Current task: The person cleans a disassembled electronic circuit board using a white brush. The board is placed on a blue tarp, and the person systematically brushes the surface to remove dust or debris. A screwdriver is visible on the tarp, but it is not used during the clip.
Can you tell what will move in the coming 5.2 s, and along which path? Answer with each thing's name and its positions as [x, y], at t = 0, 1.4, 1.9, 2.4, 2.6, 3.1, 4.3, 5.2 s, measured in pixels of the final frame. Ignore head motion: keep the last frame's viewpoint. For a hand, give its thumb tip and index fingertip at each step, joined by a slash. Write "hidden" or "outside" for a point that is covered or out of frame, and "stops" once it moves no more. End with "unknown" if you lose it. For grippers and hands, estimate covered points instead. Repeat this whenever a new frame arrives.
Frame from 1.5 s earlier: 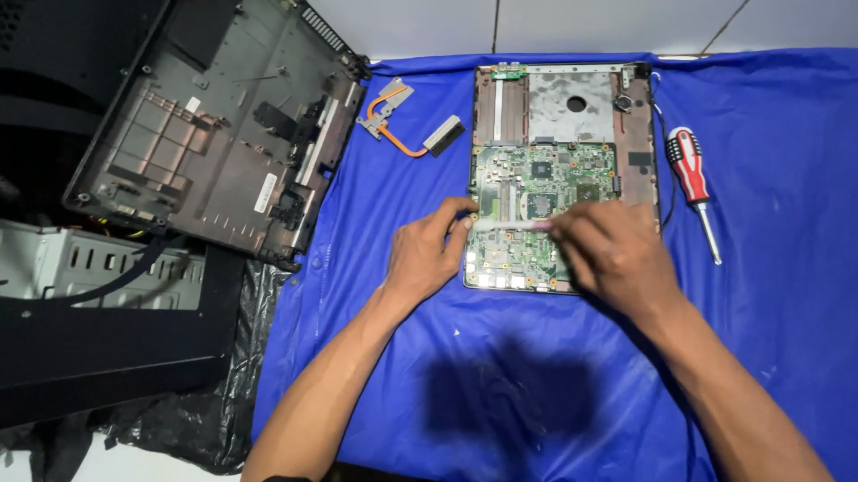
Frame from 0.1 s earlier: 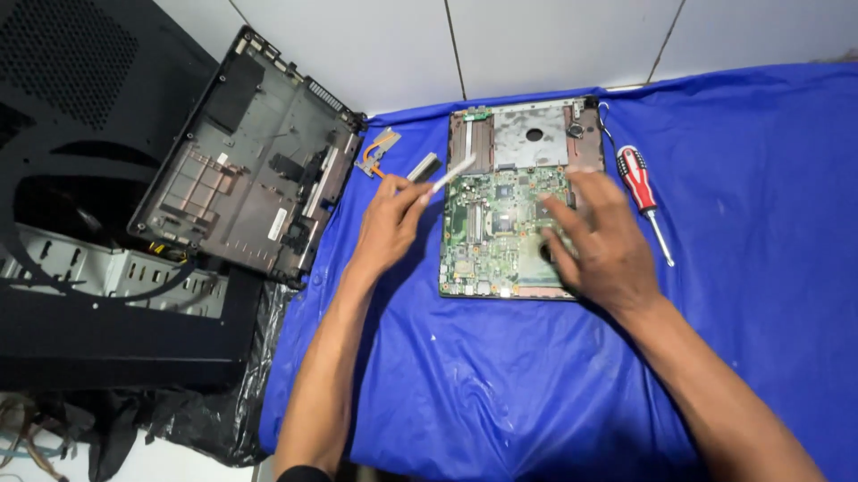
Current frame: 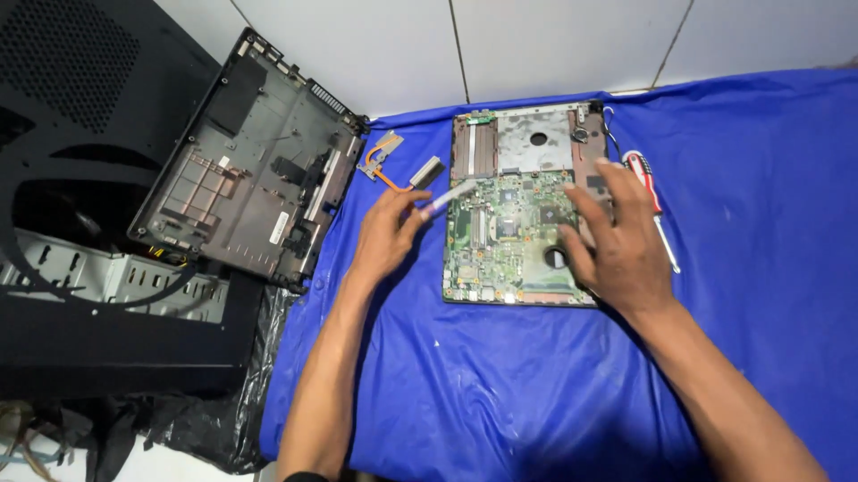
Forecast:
white and pink toothbrush: [433, 208] [398, 256] [437, 262] [409, 269] [402, 272] [425, 286] [449, 259] [437, 215]
left hand: [425, 214]/[429, 196] [389, 264]/[388, 257] [425, 268]/[424, 264] [396, 277]/[393, 272] [388, 280]/[387, 275] [413, 293]/[412, 286] [437, 267]/[435, 263] [429, 227]/[427, 223]
right hand: [561, 218]/[569, 184] [557, 223]/[572, 174] [552, 224]/[567, 176] [548, 234]/[567, 177] stops

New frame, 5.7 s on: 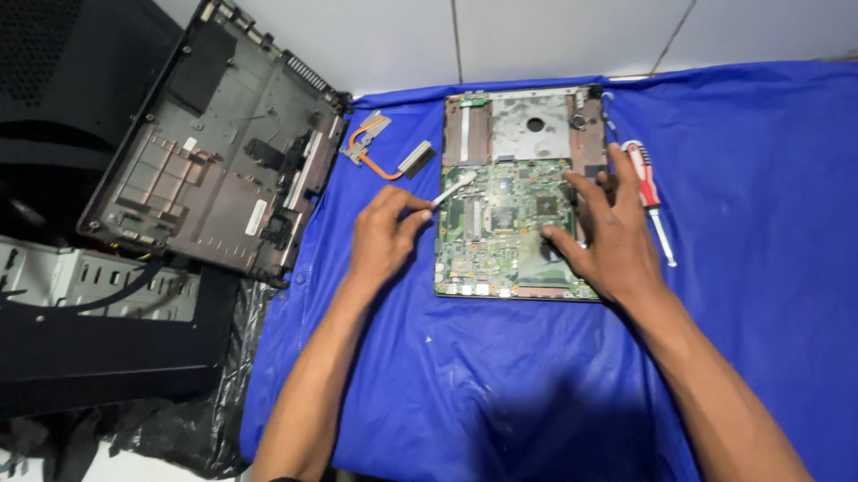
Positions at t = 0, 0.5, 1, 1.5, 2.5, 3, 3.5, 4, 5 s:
white and pink toothbrush: [437, 201] [448, 193] [440, 191] [430, 189] [421, 256] [416, 255] [399, 273] [396, 276] [421, 250]
left hand: [429, 212]/[427, 208] [438, 206]/[435, 197] [431, 201]/[429, 197] [419, 200]/[415, 192] [408, 265]/[408, 255] [401, 265]/[402, 255] [383, 280]/[383, 270] [380, 282]/[379, 271] [410, 261]/[408, 252]

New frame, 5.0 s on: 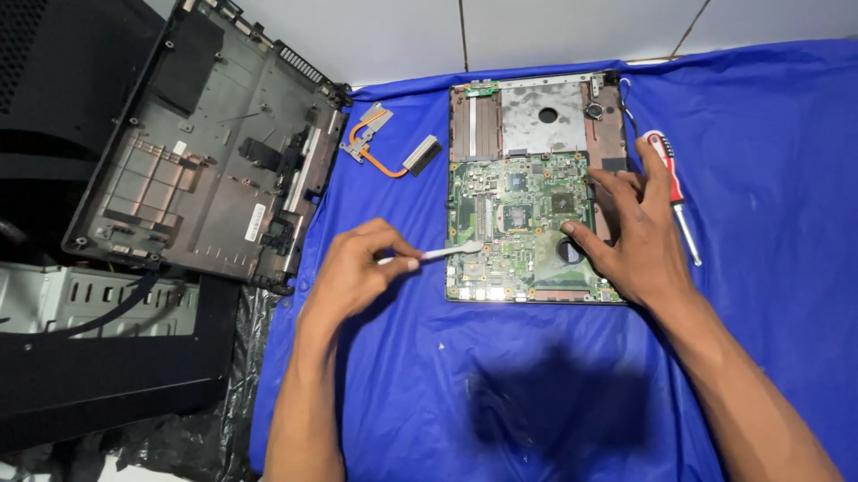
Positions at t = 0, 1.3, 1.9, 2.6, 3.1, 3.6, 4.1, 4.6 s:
white and pink toothbrush: [432, 254] [409, 232] [437, 215] [429, 209] [429, 197] [453, 215] [463, 246] [522, 197]
left hand: [420, 267]/[417, 257] [398, 245]/[396, 238] [423, 228]/[426, 224] [421, 222]/[421, 216] [422, 213]/[421, 206] [446, 229]/[446, 218] [474, 250]/[481, 249] [471, 247]/[468, 205]
right hand: [564, 224]/[593, 171] [565, 226]/[593, 172] [565, 224]/[593, 172] [565, 225]/[593, 172] [566, 224]/[594, 174] [567, 224]/[595, 171] [497, 295]/[489, 253] [558, 231]/[534, 203]

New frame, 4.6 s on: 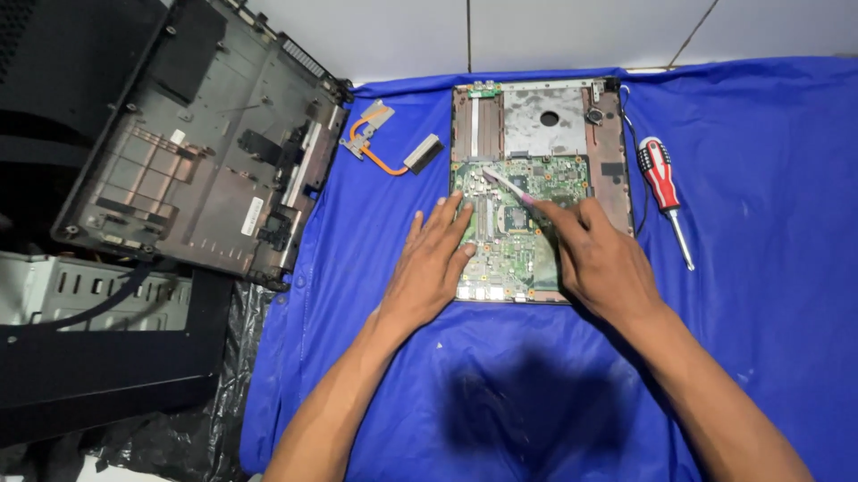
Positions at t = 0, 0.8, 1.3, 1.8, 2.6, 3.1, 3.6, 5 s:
white and pink toothbrush: [526, 198] [517, 202] [569, 183] [601, 185] [602, 181] [642, 195] [635, 205] [573, 234]
right hand: [561, 232]/[538, 204] [533, 234]/[518, 213] [607, 211]/[580, 188] [642, 203]/[617, 187] [643, 204]/[622, 190] [693, 202]/[666, 196] [678, 204]/[658, 205] [607, 226]/[604, 227]

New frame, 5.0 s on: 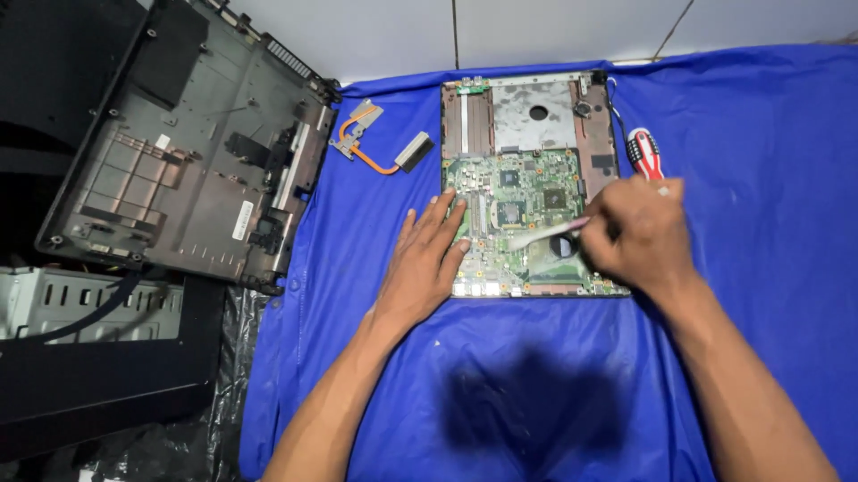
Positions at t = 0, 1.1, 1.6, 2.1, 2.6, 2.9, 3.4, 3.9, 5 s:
white and pink toothbrush: [566, 228] [560, 249] [552, 250] [537, 250] [521, 259] [505, 255] [510, 238] [529, 231] [458, 232]
left hand: [466, 243]/[464, 201] [469, 242]/[465, 200] [467, 243]/[465, 200] [466, 242]/[465, 200] [452, 238]/[462, 205] [450, 241]/[462, 205] [442, 240]/[462, 205] [438, 239]/[461, 204] [434, 250]/[446, 199]
right hand: [599, 219]/[596, 219] [587, 219]/[596, 231] [579, 221]/[583, 236] [557, 223]/[564, 235] [535, 237]/[545, 251] [525, 239]/[534, 247] [533, 229]/[538, 239] [561, 213]/[566, 221] [452, 267]/[453, 260]

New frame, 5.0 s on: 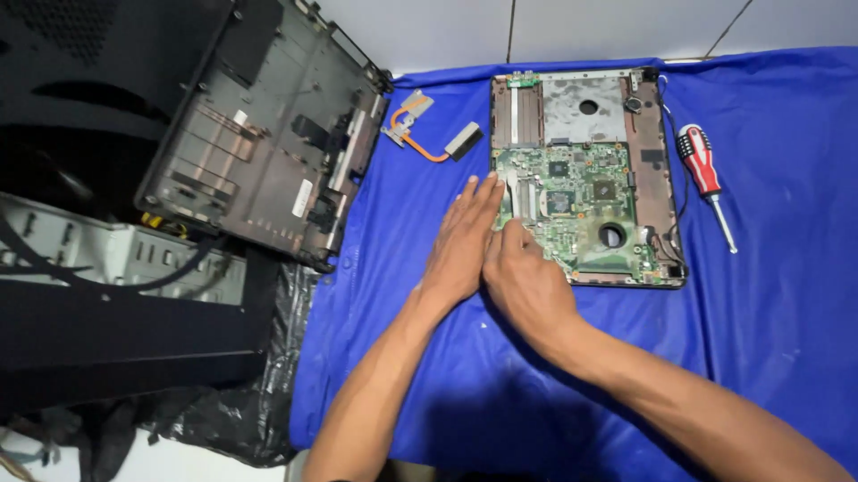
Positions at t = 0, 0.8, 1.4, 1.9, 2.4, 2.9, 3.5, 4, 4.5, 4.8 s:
white and pink toothbrush: [516, 214] [548, 167] [563, 156] [593, 168] [638, 174] [639, 181] [636, 201] [619, 223] [612, 230] [609, 229]
left hand: [486, 234]/[501, 185] [488, 226]/[495, 182] [487, 225]/[493, 180] [489, 224]/[497, 181] [502, 171]/[489, 171] stops
right hand: [508, 248]/[509, 242] [593, 182]/[557, 168] [594, 172]/[570, 153] [633, 178]/[602, 163] [671, 189]/[661, 183] [678, 181]/[673, 180] [670, 196]/[673, 202] [635, 218]/[651, 220] [626, 219]/[655, 229] [622, 222]/[646, 228]

